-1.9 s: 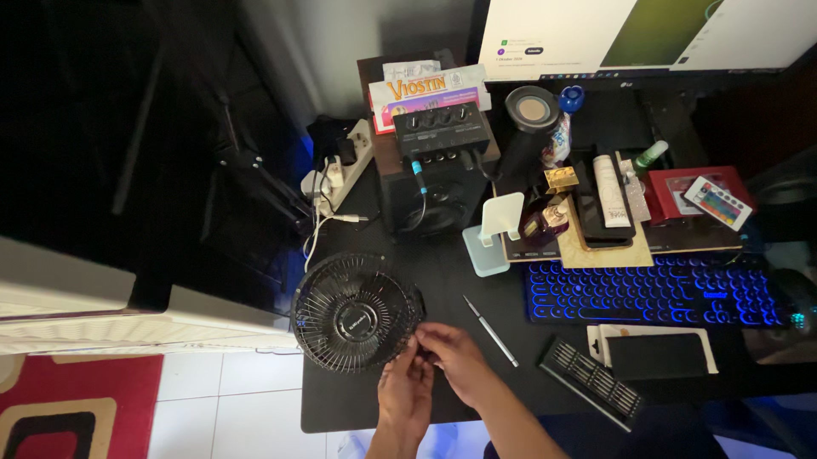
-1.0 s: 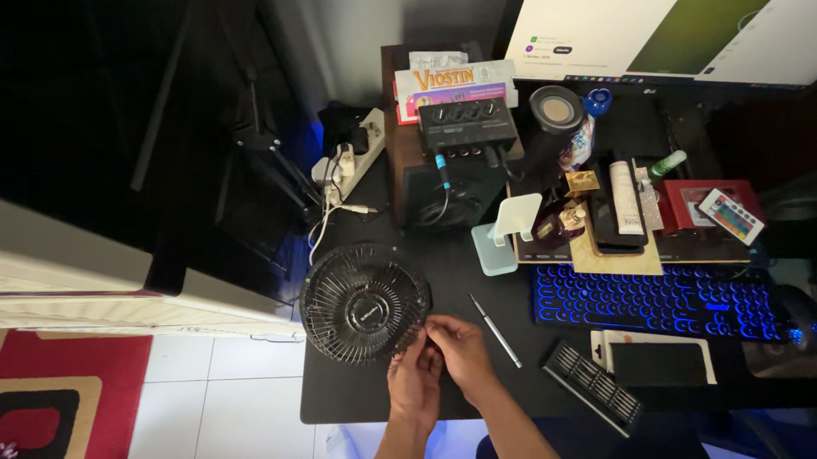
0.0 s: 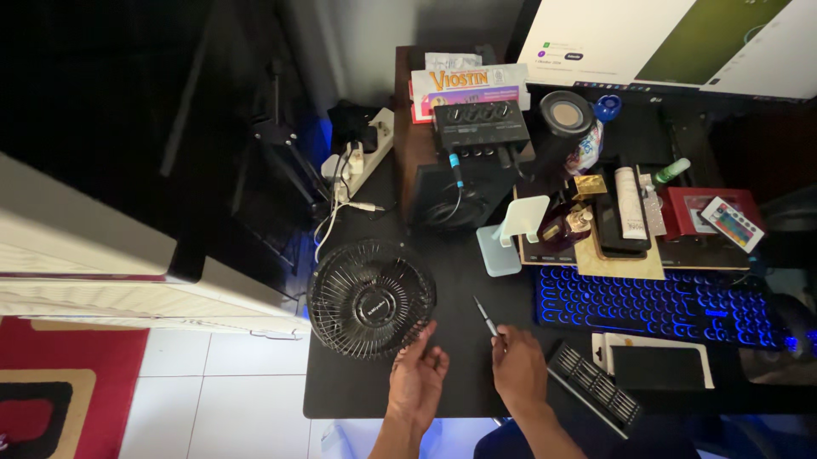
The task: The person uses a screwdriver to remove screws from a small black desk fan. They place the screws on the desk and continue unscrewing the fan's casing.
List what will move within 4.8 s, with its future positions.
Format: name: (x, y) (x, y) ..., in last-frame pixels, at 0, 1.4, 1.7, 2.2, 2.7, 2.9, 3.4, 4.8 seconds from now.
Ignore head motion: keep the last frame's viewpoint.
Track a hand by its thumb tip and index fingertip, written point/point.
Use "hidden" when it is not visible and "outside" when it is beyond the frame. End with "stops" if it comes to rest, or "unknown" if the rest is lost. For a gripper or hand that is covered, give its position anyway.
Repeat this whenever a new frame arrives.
silver precision screwdriver: (494, 330) (448, 356) (447, 353) (441, 341) (443, 343) (443, 342) (439, 340) (432, 339)
right hand: (494, 334)/(499, 328) (451, 369)/(461, 362) (448, 364)/(465, 374) (452, 364)/(456, 359) (446, 361)/(457, 361) (446, 354)/(465, 360) (449, 358)/(456, 348) (451, 361)/(448, 346)

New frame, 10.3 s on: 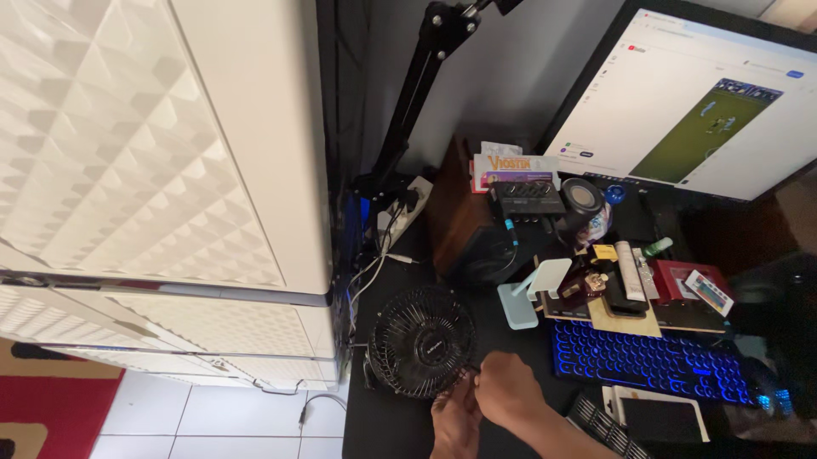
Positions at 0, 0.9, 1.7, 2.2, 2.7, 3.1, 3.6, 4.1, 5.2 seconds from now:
right hand: (480, 379)/(489, 378) (491, 386)/(501, 385) (480, 370)/(500, 377) (488, 393)/(490, 392) (493, 378)/(507, 377) (484, 385)/(494, 389) (488, 388)/(498, 392) (492, 391)/(496, 388) (482, 369)/(494, 373)

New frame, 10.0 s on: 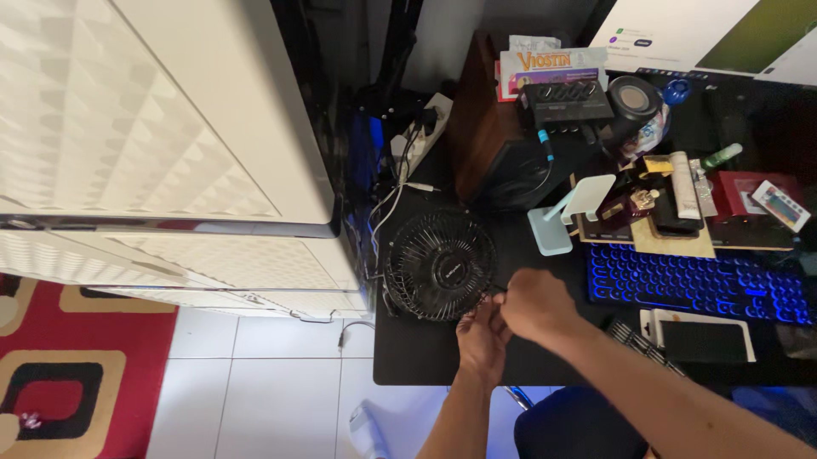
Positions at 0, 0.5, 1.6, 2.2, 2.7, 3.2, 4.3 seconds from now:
small black desk fan: (439, 265) (440, 267) (438, 259) (446, 264) (429, 286) stops
silver precision screwdriver: (503, 289) (505, 292) (521, 294) stops
black fan power cable: (355, 323) (355, 323) (355, 323) (348, 321) (362, 315) (351, 276) (468, 146)
left hand: (485, 297)/(498, 298) (487, 297)/(498, 297) (383, 292)/(382, 261) (382, 302)/(382, 296) (355, 319)/(354, 305) (327, 349)/(323, 338) (420, 423)/(405, 426)
right hand: (504, 297)/(519, 301) (510, 294)/(503, 309) (510, 262)/(544, 237) (470, 280)/(489, 232) (446, 281)/(442, 226) (388, 254)/(381, 257) outside/(698, 37)

